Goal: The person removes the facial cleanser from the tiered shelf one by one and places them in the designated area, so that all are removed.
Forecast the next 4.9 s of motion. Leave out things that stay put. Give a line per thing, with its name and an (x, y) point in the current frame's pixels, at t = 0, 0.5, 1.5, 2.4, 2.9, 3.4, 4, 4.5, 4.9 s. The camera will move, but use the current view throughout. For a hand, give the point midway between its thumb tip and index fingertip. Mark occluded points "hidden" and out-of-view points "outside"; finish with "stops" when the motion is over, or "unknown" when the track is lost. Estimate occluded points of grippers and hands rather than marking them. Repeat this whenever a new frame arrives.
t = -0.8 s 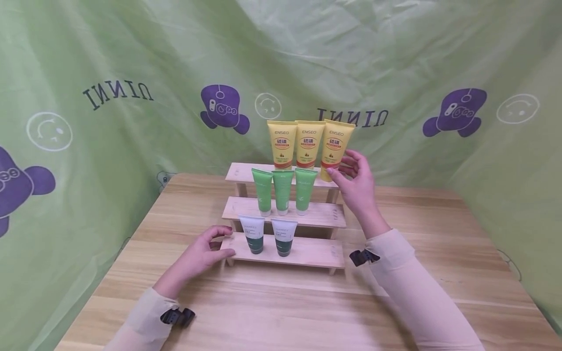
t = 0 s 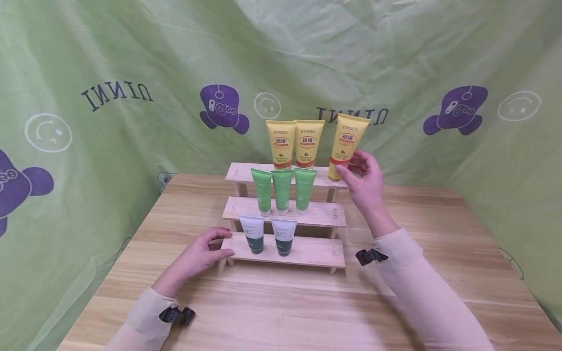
yellow facial cleanser tube: (345, 145) (374, 146) (368, 194) (368, 216) stops
right hand: (346, 158) (371, 161) (373, 203) (374, 221) (374, 223) (378, 216) (356, 173) (328, 163) (318, 157)

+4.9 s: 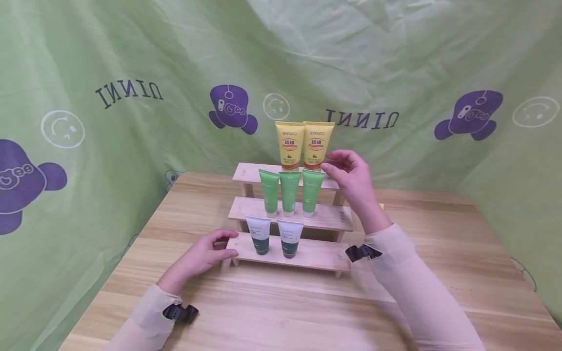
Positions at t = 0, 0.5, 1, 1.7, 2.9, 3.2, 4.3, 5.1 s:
yellow facial cleanser tube: (316, 147) (317, 147) (317, 147) (328, 146) (404, 160) (412, 175) (397, 216) (395, 223)
right hand: (327, 160) (319, 157) (318, 156) (330, 154) (406, 168) (414, 182) (403, 216) (401, 222)

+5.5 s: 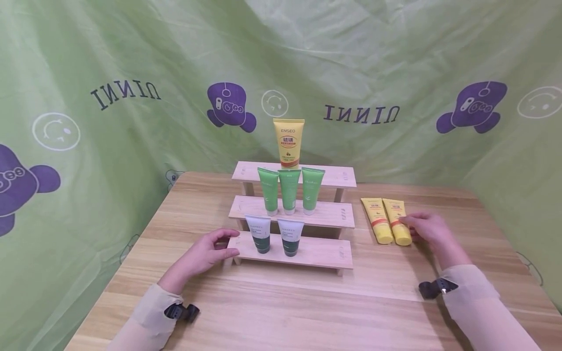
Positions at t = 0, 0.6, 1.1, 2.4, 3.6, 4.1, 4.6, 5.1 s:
yellow facial cleanser tube: (289, 144) (289, 144) (289, 144) (290, 144) (301, 146) (331, 150) (360, 159) (402, 167)
right hand: (404, 221) (408, 213) (385, 187) (295, 150) (305, 151) (336, 150) (367, 157) (411, 168)

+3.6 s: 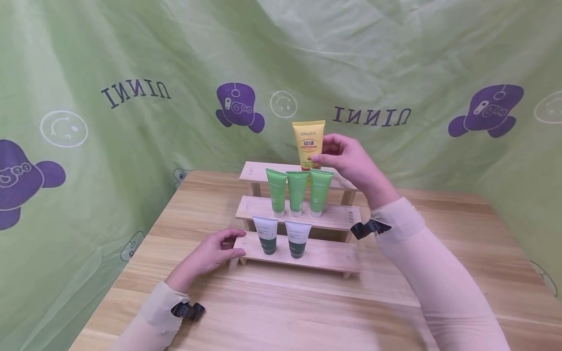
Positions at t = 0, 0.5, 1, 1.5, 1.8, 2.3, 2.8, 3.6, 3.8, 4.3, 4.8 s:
yellow facial cleanser tube: (309, 147) (340, 152) (370, 162) (413, 171) (432, 178) (435, 199) (430, 215) (428, 224) (427, 225) (427, 227) (430, 229)
right hand: (313, 152) (345, 152) (377, 159) (422, 172) (441, 180) (444, 196) (436, 210) (431, 220) (431, 222) (434, 224) (433, 206)

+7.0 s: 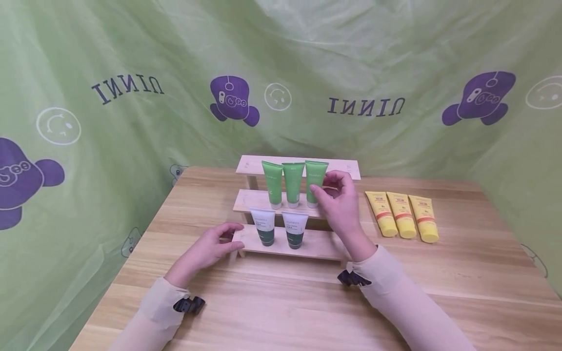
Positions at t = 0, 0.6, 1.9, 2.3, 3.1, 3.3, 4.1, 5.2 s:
light green facial cleanser tube: (314, 183) (316, 181) (375, 175) (411, 175) (460, 188) (465, 192) (447, 214) (442, 219)
right hand: (319, 181) (321, 180) (380, 176) (417, 177) (470, 189) (473, 191) (454, 205) (456, 211)

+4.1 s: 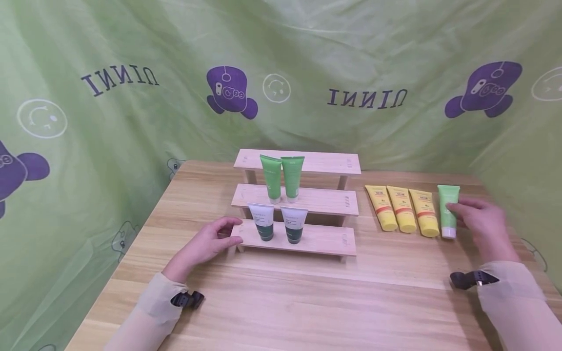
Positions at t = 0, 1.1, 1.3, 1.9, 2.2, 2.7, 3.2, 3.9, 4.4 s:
light green facial cleanser tube: (292, 177) (292, 177) (292, 177) (292, 177) (292, 177) (292, 177) (292, 178) (295, 177) (316, 167)
right hand: (456, 200) (457, 205) (454, 194) (372, 184) (330, 185) (303, 176) (298, 173) (300, 173) (322, 164)

